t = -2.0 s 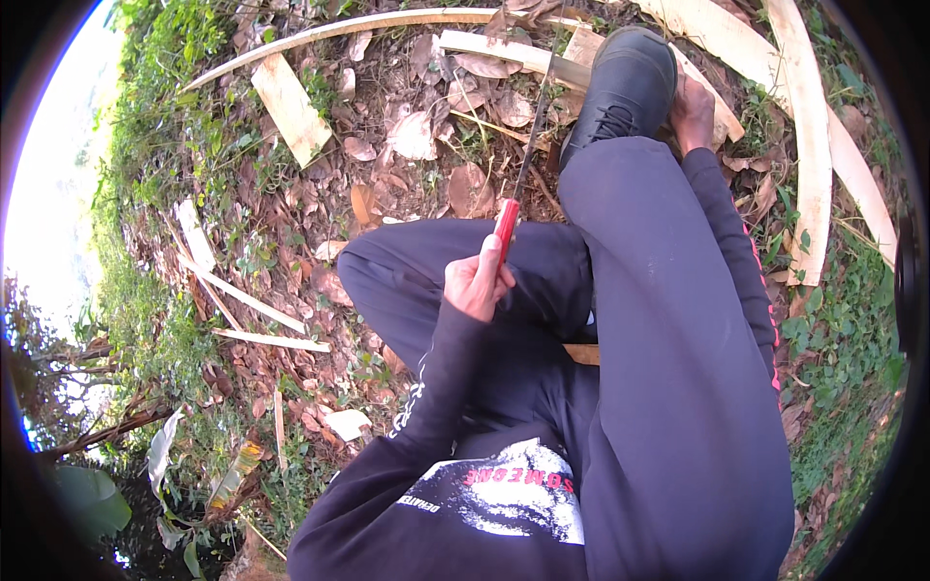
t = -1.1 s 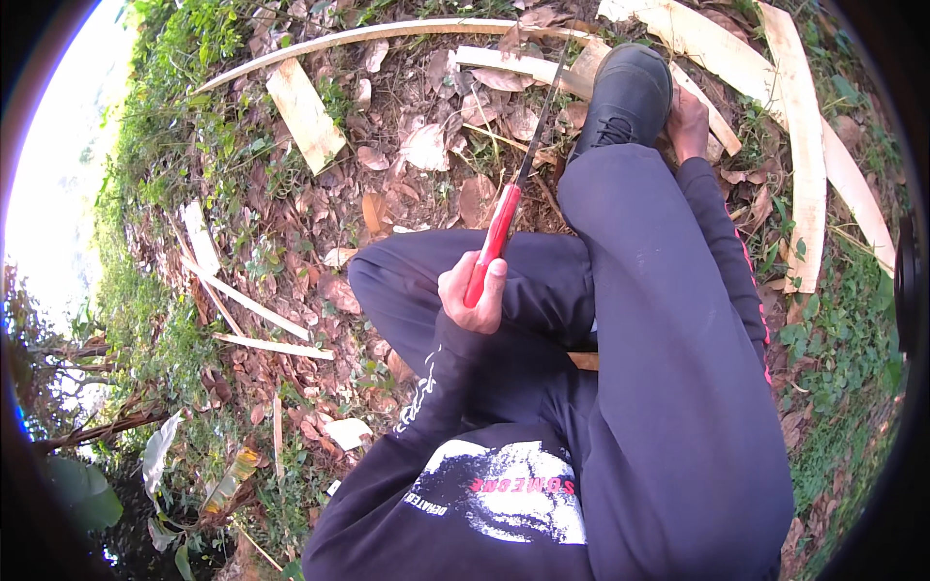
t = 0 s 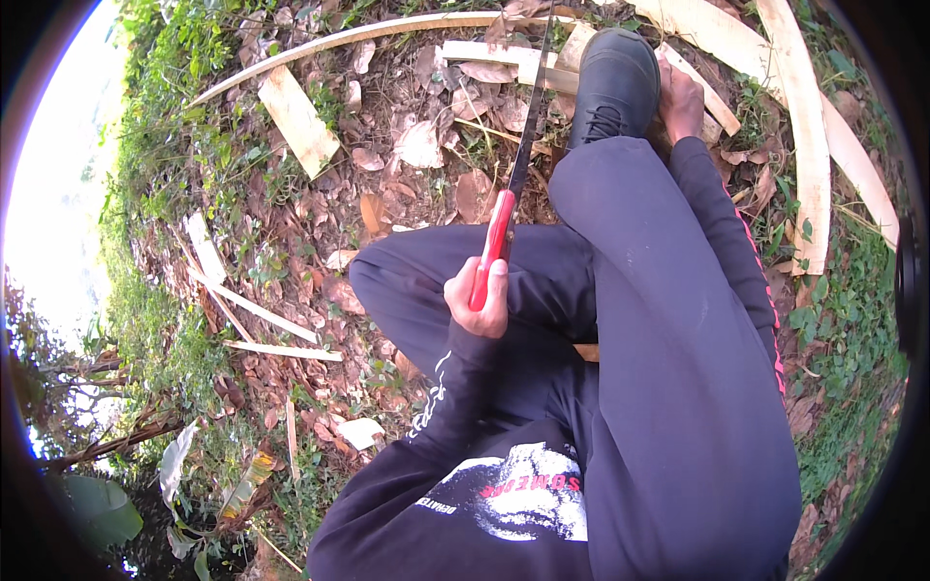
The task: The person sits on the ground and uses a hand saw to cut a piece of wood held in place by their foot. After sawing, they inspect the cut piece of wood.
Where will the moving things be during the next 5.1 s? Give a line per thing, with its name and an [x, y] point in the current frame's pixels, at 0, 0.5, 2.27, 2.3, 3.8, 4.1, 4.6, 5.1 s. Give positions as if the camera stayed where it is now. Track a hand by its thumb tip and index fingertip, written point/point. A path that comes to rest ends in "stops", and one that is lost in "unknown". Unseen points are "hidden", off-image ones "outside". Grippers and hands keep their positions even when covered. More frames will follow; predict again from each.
red-handled hand saw: [513, 189] [519, 167] [515, 200] [509, 230] [506, 243] [518, 200] [499, 271] [511, 202]
left hand: [503, 250]/[505, 265] [506, 226]/[510, 244] [499, 285]/[502, 304] [493, 304]/[496, 316] [490, 322]/[495, 335] [504, 290]/[506, 299] [485, 337]/[492, 347] [498, 289]/[502, 309]

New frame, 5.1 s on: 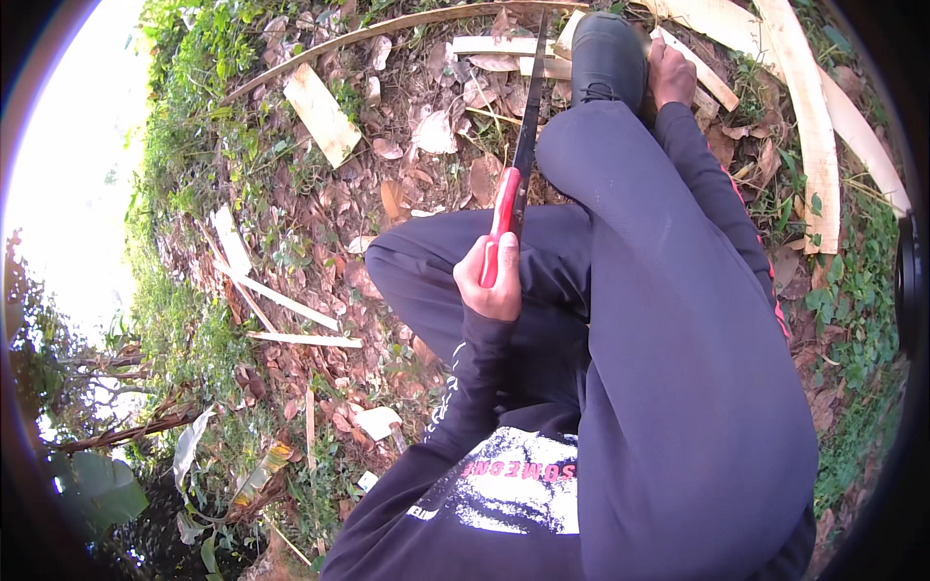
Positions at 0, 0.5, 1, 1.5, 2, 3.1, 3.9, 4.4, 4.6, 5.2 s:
red-handled hand saw: [519, 170] [518, 225] [507, 206] [522, 168] [334, 157] [433, 129] [465, 116] [471, 116] [522, 91] [535, 92]
short wooden slat: [557, 68] [560, 71] [562, 60] [557, 87] [560, 88] [641, 26] [651, 20] [597, 55] [585, 57] [589, 46]
left hand: [507, 250]/[512, 271] [500, 298]/[510, 309] [494, 269]/[497, 289] [506, 242]/[510, 258] [304, 325]/[352, 277] [450, 213]/[455, 205] [491, 186]/[490, 183] [472, 210]/[484, 199] [518, 191]/[525, 185] [524, 176]/[531, 178]
right hand: [659, 37]/[658, 56] [661, 39]/[663, 59] [659, 35]/[662, 53] [658, 40]/[659, 59] [674, 80]/[657, 55] [716, 53]/[707, 64] [729, 51]/[713, 52] [692, 61]/[687, 63] [689, 65]/[685, 65] [671, 77]/[657, 55]

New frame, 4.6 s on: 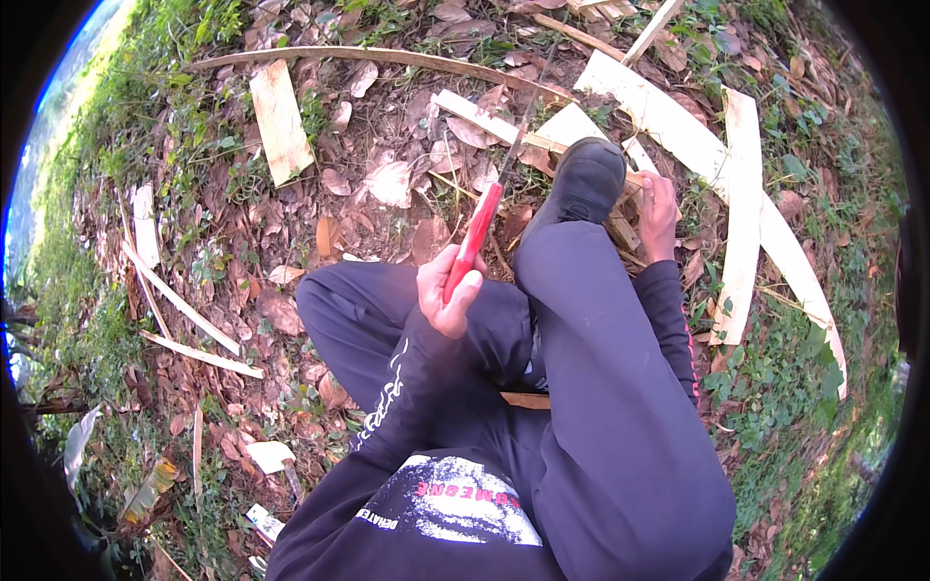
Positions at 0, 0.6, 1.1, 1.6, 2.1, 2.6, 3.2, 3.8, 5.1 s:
red-handled hand saw: [503, 177] [511, 179] [468, 173] [471, 195] [478, 191] [501, 206] [502, 204] [488, 212] [476, 219]
left hand: [475, 275]/[479, 267] [481, 259]/[484, 259] [443, 260]/[453, 261] [443, 283]/[452, 283] [443, 281]/[455, 282] [468, 281]/[477, 289] [463, 274]/[474, 283] [442, 278]/[451, 293] [419, 280]/[425, 302]
right hand: [650, 179]/[644, 176] [627, 183]/[622, 162] [608, 190]/[619, 147] [631, 198]/[633, 174] [628, 196]/[624, 175] [628, 207]/[627, 189] [626, 142]/[624, 153] [619, 157]/[624, 164] [625, 154]/[629, 160]

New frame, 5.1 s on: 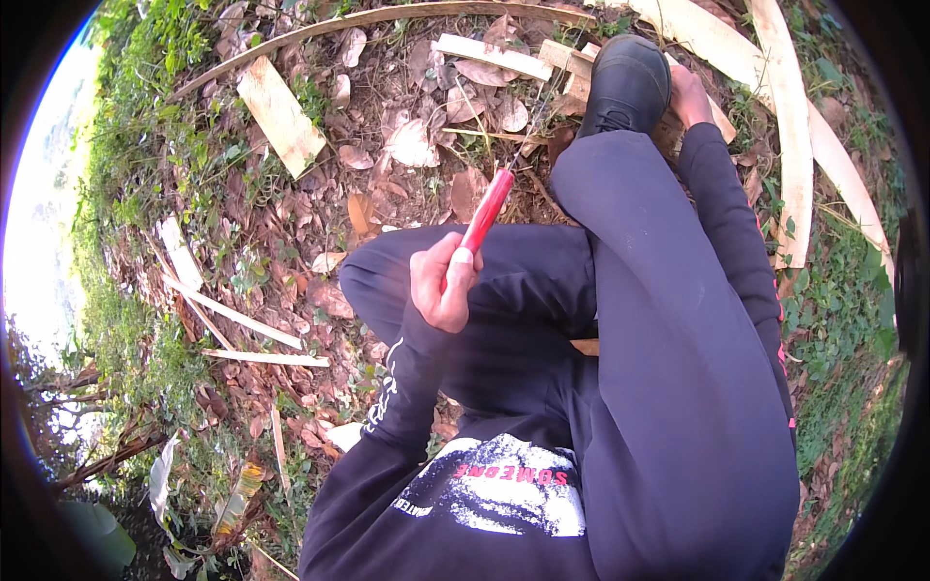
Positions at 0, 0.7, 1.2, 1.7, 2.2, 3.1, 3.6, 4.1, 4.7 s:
red-handled hand saw: [509, 168] [493, 214] [485, 228] [486, 230] [489, 236] [508, 142] [538, 107] [503, 161] [443, 181]
left hand: [461, 249]/[473, 269] [454, 295]/[468, 305] [447, 308]/[459, 320] [447, 310]/[462, 320] [452, 317]/[465, 322] [466, 235]/[482, 239] [498, 182]/[512, 192] [462, 232]/[476, 242] [386, 267]/[412, 269]
right hand: [654, 67]/[659, 72] [655, 71]/[658, 75] [659, 75]/[658, 78] [669, 131]/[662, 100] [660, 124]/[653, 94] [655, 128]/[655, 103] [655, 127]/[658, 101] [657, 127]/[658, 104] [668, 128]/[664, 105]

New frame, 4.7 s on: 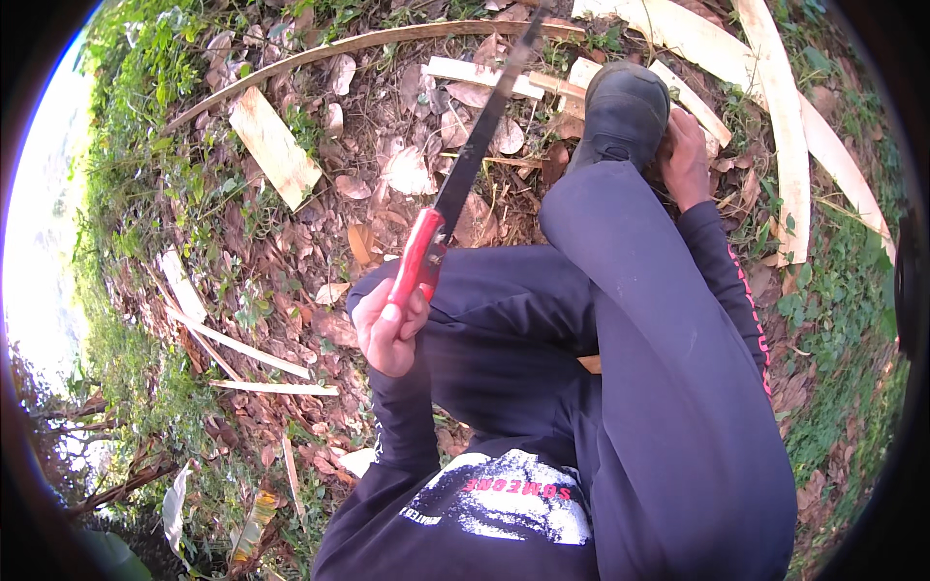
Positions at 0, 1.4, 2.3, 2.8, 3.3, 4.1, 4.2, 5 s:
red-handled hand saw: [443, 211] [561, 112] [538, 242] [525, 240] [540, 204] [536, 170] [541, 191] [520, 258]
short wooden slat: [568, 90] [578, 82] [579, 70] [584, 71] [570, 73] stops
left hand: [392, 303]/[417, 302] [541, 192]/[552, 214] [529, 334]/[542, 346] [500, 331]/[515, 356] [525, 291]/[535, 317] [515, 248]/[525, 279] [508, 278]/[521, 303] [503, 315]/[517, 339]
right hand: [665, 137]/[660, 114] [647, 90]/[646, 81] [663, 83]/[660, 77] [670, 94]/[663, 82] [657, 89]/[653, 80] stops

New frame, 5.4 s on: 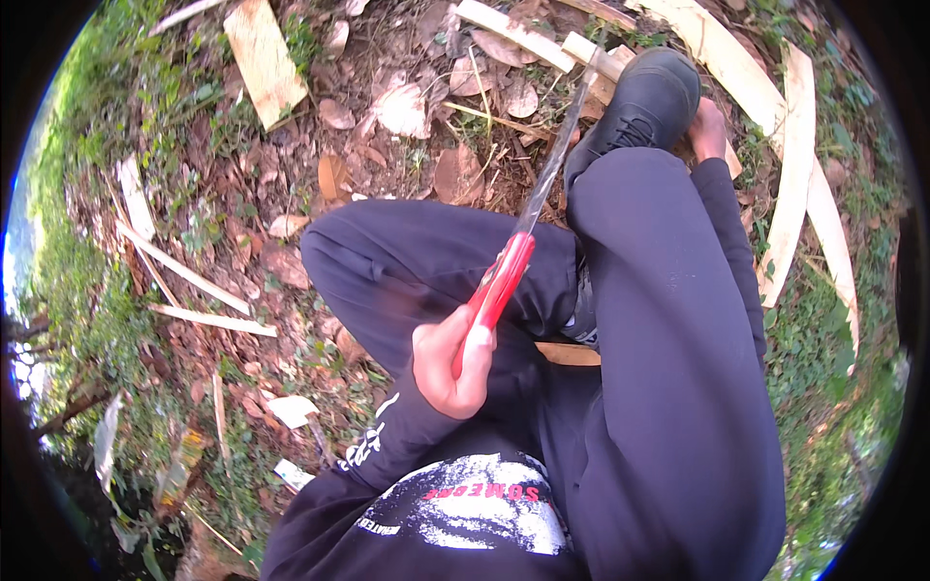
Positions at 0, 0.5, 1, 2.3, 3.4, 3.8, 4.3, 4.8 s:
red-handled hand saw: [525, 232] [556, 135] [530, 224] [587, 87] [525, 233] [518, 215] [554, 143] [546, 130]
short wooden slat: [604, 64] [616, 45] [610, 56] [588, 57] [596, 84] [592, 80] [584, 56] [581, 60]
left hand: [491, 297]/[507, 303] [560, 230]/[553, 218] [517, 289]/[522, 294] [549, 160]/[546, 191] [485, 315]/[492, 328] [487, 274]/[500, 288] [530, 209]/[530, 237] [520, 183]/[515, 216]
right hand: [684, 102]/[685, 97] [686, 100]/[688, 96] [687, 104]/[690, 101] [679, 90]/[678, 101] [657, 83]/[663, 85] [658, 84]/[663, 86] [652, 77]/[654, 78] [653, 79]/[654, 80]

